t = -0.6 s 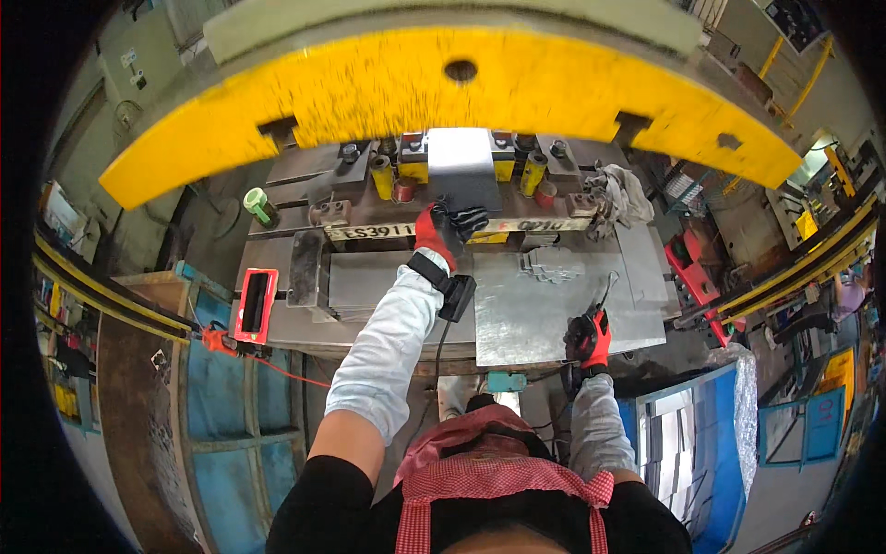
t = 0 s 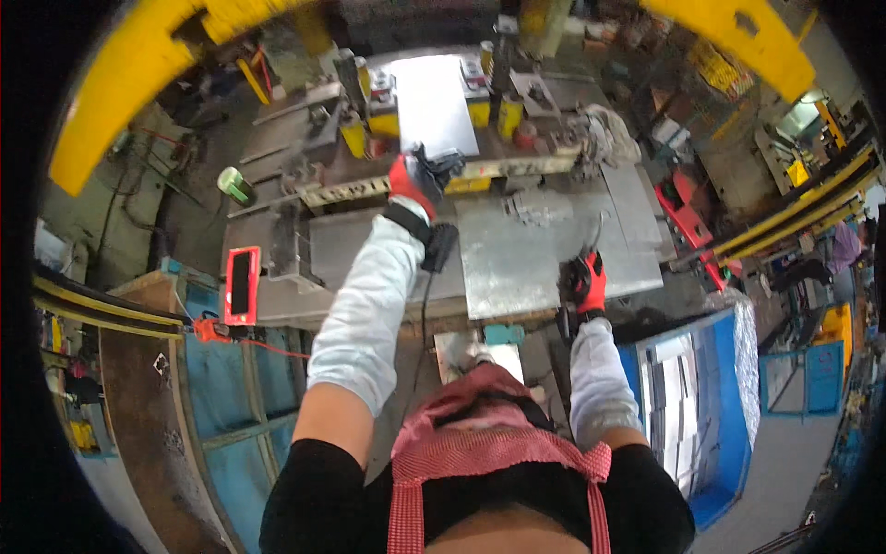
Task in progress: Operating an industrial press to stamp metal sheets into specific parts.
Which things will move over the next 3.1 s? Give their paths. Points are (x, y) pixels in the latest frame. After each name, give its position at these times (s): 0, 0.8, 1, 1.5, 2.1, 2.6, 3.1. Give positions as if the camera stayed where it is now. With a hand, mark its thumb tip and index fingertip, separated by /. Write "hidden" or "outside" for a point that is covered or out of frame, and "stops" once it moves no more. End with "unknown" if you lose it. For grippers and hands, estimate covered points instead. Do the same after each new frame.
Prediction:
rectangular metal sheet: (435, 107) (426, 124) (427, 116) (422, 92) stops
long metal pickup tool: (595, 242) (531, 127) (580, 214) (567, 219) (601, 240) stops
small stamped metal strip: hidden (500, 87) (571, 177) hidden hidden hidden hidden
left hand: (411, 141)/(440, 143) (411, 155)/(436, 162) (409, 146)/(436, 153) (404, 119)/(430, 122) (377, 325)/(366, 294) stops
right hand: (581, 258)/(584, 256) (534, 179)/(530, 158) (585, 251)/(582, 228) (564, 256)/(558, 255) (587, 263)/(587, 262) stops

